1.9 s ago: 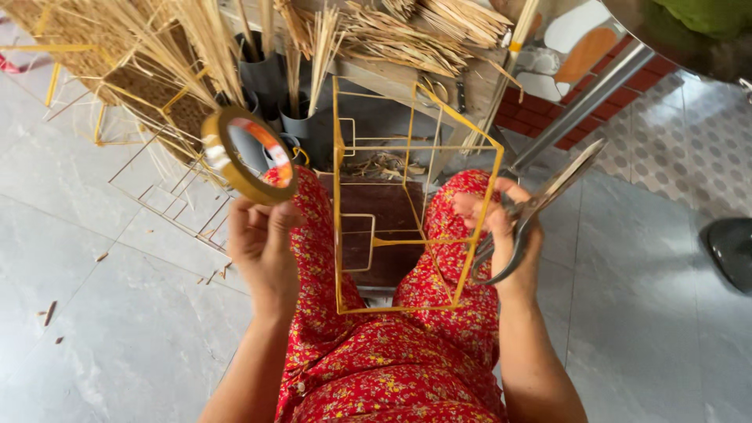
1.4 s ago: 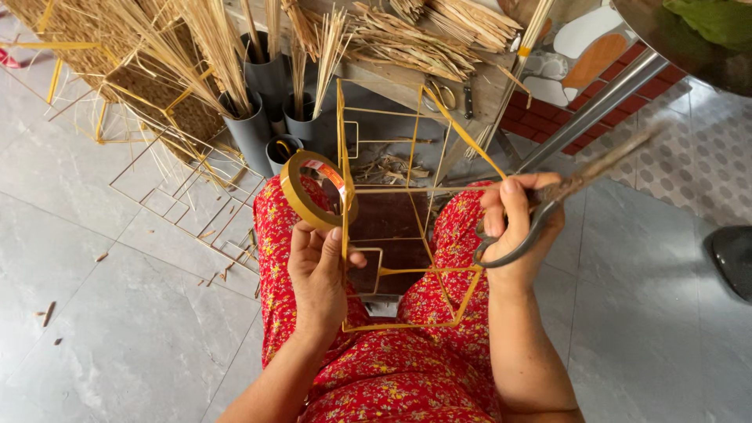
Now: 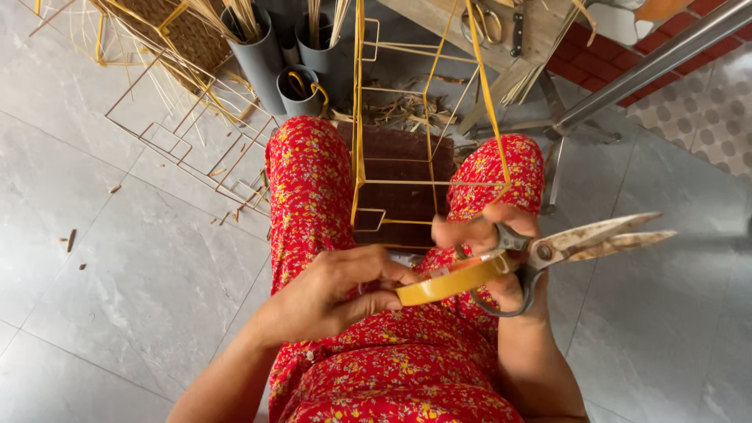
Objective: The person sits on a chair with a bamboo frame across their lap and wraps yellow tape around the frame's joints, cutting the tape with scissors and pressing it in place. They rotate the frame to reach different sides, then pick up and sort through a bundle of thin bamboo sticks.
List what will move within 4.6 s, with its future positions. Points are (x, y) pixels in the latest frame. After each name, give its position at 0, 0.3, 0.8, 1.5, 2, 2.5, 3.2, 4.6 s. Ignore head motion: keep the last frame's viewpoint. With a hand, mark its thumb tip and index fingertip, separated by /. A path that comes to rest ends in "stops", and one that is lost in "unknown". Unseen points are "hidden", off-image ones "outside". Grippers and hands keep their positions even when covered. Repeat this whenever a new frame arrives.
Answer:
yellow tape roll: (452, 280) (433, 241) (420, 213) (437, 197) (574, 203) (543, 180) (529, 175) (549, 187)
large black-handled scissors: (543, 253) (533, 242) (512, 225) (529, 188) (628, 207) (582, 191) (524, 223) (614, 259)
box-shaped frame with yellow taped edges: (423, 135) (423, 135) (423, 135) (423, 135) (429, 127) (443, 127) (438, 126) (430, 114)
left hand: (390, 301)/(406, 280) (373, 226)/(370, 207) (343, 177)/(331, 175) (366, 185)/(375, 177) (364, 181)/(368, 167) (361, 173)/(368, 165) (413, 184)/(409, 176) (519, 189)/(518, 183)
right hand: (500, 280)/(494, 212) (490, 269)/(475, 213) (460, 236)/(465, 195) (482, 221)/(472, 165) (570, 216)/(605, 165) (541, 199)/(575, 159) (497, 206)/(532, 184) (562, 245)/(626, 221)

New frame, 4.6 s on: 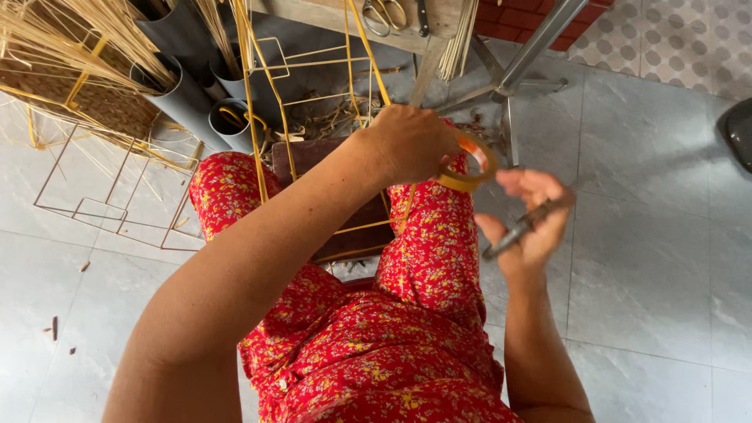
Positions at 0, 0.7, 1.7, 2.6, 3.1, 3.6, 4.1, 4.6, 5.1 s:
yellow tape roll: (465, 162) (479, 177) outside (200, 87) (215, 140) (228, 234) (235, 232) (183, 242) outside
large black-handled scissors: (529, 221) (453, 246) (428, 143) (450, 227) (482, 176) (462, 235) (452, 268) (498, 270) (536, 352)
box-shaped frame with yellow taped edges: (323, 123) (327, 126) (315, 123) (335, 114) (319, 113) (341, 134) (363, 163) (362, 155) (334, 189)
left hand: (437, 172)/(437, 166) (449, 169)/(463, 170) outside (210, 6)/(212, 16) (249, 195)/(240, 175) (269, 262)/(253, 247) (276, 256)/(265, 242) (218, 276)/(211, 266) outside
right hand: (478, 220)/(531, 180) (422, 255)/(428, 238) (394, 163)/(395, 157) (414, 234)/(436, 194) (448, 173)/(465, 132) (435, 256)/(428, 222) (417, 277)/(421, 251) (475, 271)/(464, 230) (471, 371)/(502, 281)

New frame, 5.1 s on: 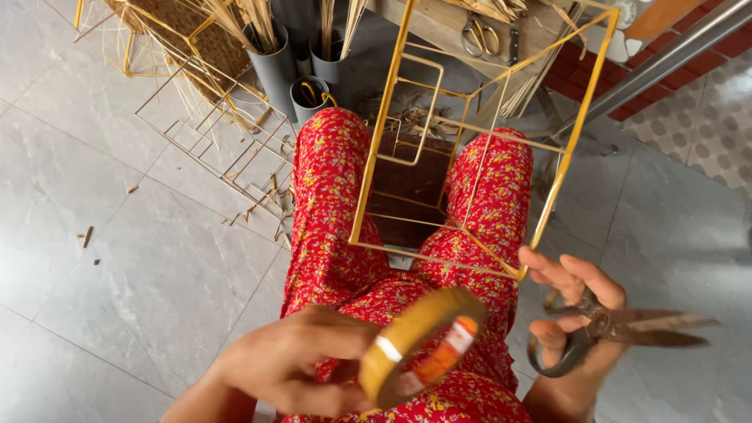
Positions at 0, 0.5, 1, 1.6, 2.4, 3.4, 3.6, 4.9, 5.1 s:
yellow tape roll: (423, 347) (446, 345) (440, 300) (446, 285) (579, 292) (506, 254) (513, 256) (548, 290) (554, 296)
large black-handled scissors: (602, 325) (551, 307) (557, 339) (560, 320) (659, 354) (589, 270) (590, 269) (615, 287) (633, 337)
box-shaped frame with yellow taped edges: (470, 141) (460, 145) (460, 145) (465, 136) (456, 156) (474, 134) (469, 135) (457, 121) (455, 124)
left hand: (363, 404)/(366, 386) (377, 387)/(412, 362) (338, 248)/(333, 227) (343, 250)/(345, 242) (352, 240)/(342, 227) (425, 280)/(465, 237) (496, 279)/(510, 244) (525, 276)/(523, 262) (534, 272)/(531, 263)
right hand: (539, 329)/(576, 265) (488, 335)/(490, 272) (504, 347)/(496, 298) (503, 330)/(500, 277) (593, 337)/(628, 294) (550, 282)/(551, 235) (550, 282)/(551, 236) (564, 286)/(604, 253) (575, 330)/(602, 302)

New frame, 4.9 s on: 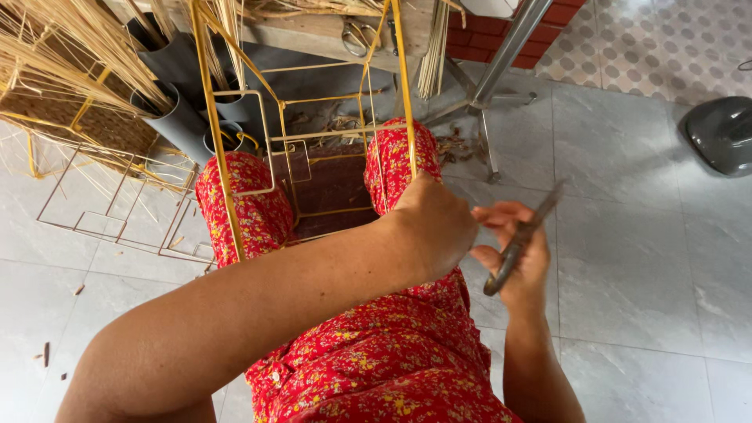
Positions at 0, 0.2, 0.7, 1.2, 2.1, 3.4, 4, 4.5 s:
yellow tape roll: (466, 262) (472, 265) (492, 252) (498, 256) (208, 47) (391, 281) (353, 198) (358, 187)
large black-handled scissors: (522, 239) (551, 279) (456, 324) (452, 296) (465, 279) (498, 252) (454, 183) (452, 157)
box-shaped frame with yellow taped edges: (317, 135) (319, 138) (320, 149) (322, 149) (320, 162) (308, 165) stops
left hand: (439, 256)/(436, 243) (448, 250)/(444, 241) (460, 242)/(471, 236) (460, 247)/(471, 239) (237, 76)/(206, 60) (350, 340)/(342, 322) (262, 197)/(258, 183) (286, 198)/(273, 185)
right hand: (478, 253)/(505, 209) (499, 291)/(520, 255) (432, 350)/(440, 319) (426, 316)/(428, 282) (424, 256)/(451, 248) (465, 252)/(463, 195) (412, 218)/(400, 164) (409, 194)/(393, 141)

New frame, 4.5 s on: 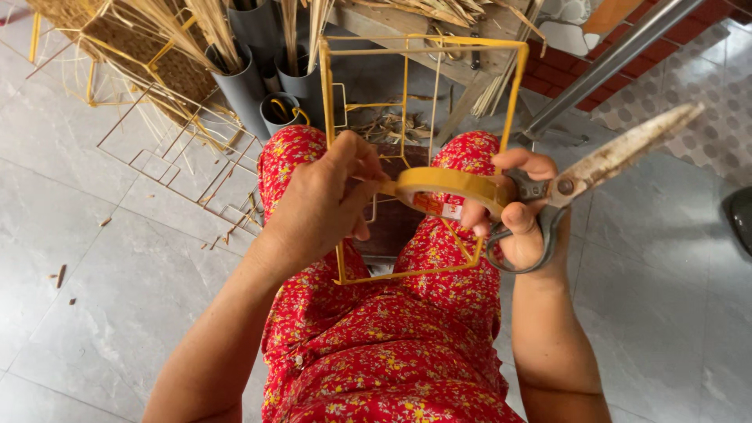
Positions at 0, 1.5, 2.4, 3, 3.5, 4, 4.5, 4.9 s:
yellow tape roll: (454, 194) (496, 181) (517, 186) (536, 186) (552, 185) (566, 183) outside (220, 41)
large black-handled scissors: (565, 188) (581, 184) (600, 199) (620, 235) (499, 262) (500, 243) (528, 213) (512, 187)
box-shaped frame with yellow taped edges: (414, 159) (411, 155) (412, 154) (391, 153) (390, 152) (389, 153) (408, 158) (398, 159)
left hand: (378, 187)/(369, 172) (428, 198)/(444, 180) (504, 183)/(488, 154) (520, 172)/(518, 165) (530, 169)/(529, 163) (544, 175)/(546, 167) outside (268, 85)/(242, 65)
right hand: (513, 214)/(499, 157) (540, 190)/(546, 156) (547, 194)/(574, 165) (551, 229)/(594, 207) (473, 271)/(474, 258) (488, 251)/(472, 234) (498, 180)/(519, 171) (480, 182)/(492, 152)

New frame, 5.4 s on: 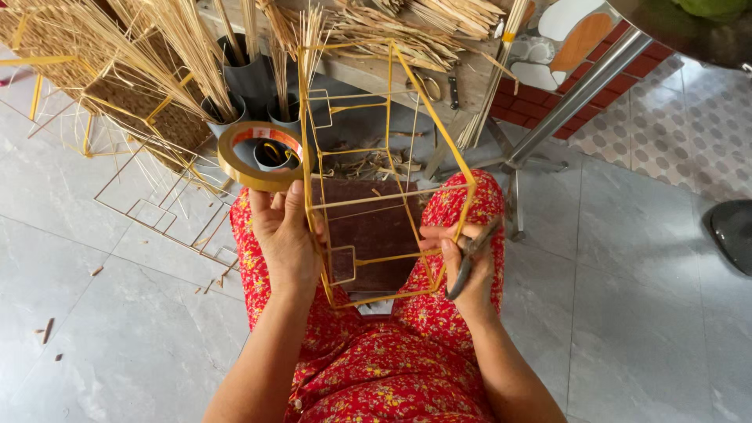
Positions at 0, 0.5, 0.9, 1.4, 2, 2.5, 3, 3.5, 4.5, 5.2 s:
yellow tape roll: (264, 155) (260, 156) (266, 189) (263, 199) (396, 285) (366, 238) (371, 220) (486, 207) (476, 208) (477, 208)
large black-handled scissors: (470, 253) (454, 256) (451, 263) (522, 240) (479, 263) (444, 234) (449, 204) (566, 175) (505, 211) (510, 230)
box-shaped frame with yellow taped edges: (382, 182) (378, 170) (369, 166) (375, 167) (375, 167) (375, 167) (375, 165) (381, 174) (383, 179) (381, 174)
left hand: (295, 184)/(280, 166) (302, 182)/(285, 170) (300, 208)/(286, 198) (296, 250)/(288, 234) (345, 289)/(344, 261) (295, 219)/(288, 207) (314, 218)/(319, 205) (319, 209)/(322, 201) (368, 214)/(377, 188) (436, 222)/(440, 195)
right hand: (446, 238)/(449, 231) (436, 235)/(437, 232) (427, 256)/(431, 239) (477, 227)/(490, 201) (454, 291)/(430, 252) (403, 247)/(404, 215) (407, 220)/(408, 190) (511, 189)/(523, 161) (474, 211)/(495, 181) (477, 218)/(501, 197)

